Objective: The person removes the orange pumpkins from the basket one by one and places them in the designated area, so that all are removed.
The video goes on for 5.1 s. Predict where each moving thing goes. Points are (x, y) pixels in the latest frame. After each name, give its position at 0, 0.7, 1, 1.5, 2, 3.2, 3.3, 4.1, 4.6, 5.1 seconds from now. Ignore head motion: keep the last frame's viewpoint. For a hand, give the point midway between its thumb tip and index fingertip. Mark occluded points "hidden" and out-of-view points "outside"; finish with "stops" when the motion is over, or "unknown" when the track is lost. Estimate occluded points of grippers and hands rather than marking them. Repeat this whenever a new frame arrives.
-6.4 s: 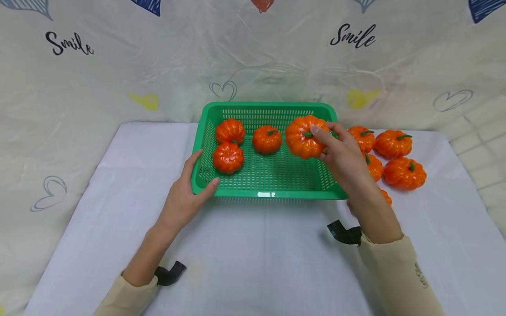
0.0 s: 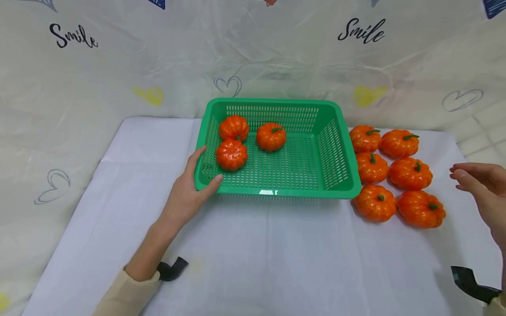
right hand: (464, 169) (421, 155) (400, 155) (369, 150) (337, 145) (275, 151) (272, 152) (246, 154) (238, 155) (235, 154)

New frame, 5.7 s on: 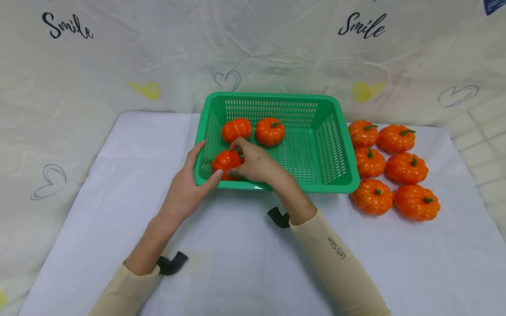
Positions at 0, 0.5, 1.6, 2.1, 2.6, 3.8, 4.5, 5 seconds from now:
orange toy pumpkin: (227, 165) (232, 161) (266, 134) (286, 137) (319, 145) (353, 177) (355, 203) (353, 219)
right hand: (235, 163) (239, 156) (267, 131) (286, 136) (321, 141) (361, 172) (356, 204) (353, 222)

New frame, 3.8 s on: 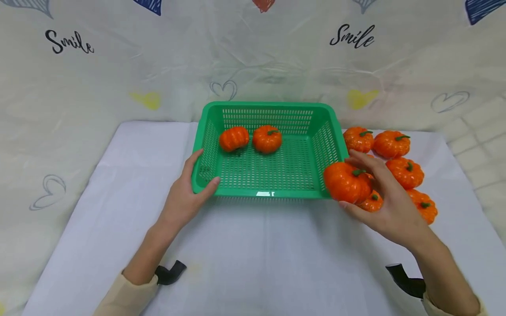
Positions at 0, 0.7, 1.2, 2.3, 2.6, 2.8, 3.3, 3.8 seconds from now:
orange toy pumpkin: (347, 183) (350, 209) (348, 224) (340, 237) stops
right hand: (356, 177) (352, 209) (349, 227) (339, 243) (338, 244) (337, 246) (339, 243) (356, 224)

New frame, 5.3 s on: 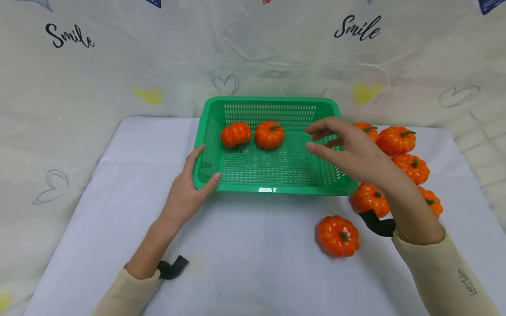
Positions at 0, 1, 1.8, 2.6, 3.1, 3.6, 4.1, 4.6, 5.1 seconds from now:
right hand: (314, 140) (288, 116) (280, 112) (272, 122) (271, 132) (274, 140) (273, 139) (271, 128) (279, 125)

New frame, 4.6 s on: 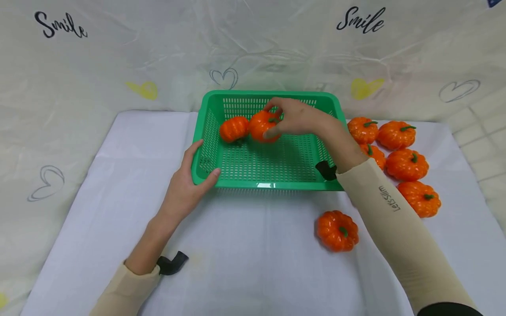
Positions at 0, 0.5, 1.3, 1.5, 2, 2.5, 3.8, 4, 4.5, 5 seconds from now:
orange toy pumpkin: (266, 126) (273, 124) (285, 120) (288, 123) (294, 139) (299, 160) (303, 213) (300, 218) (295, 228) (288, 231)
right hand: (271, 124) (279, 121) (291, 118) (294, 121) (302, 139) (308, 160) (312, 213) (309, 217) (300, 230) (292, 234)

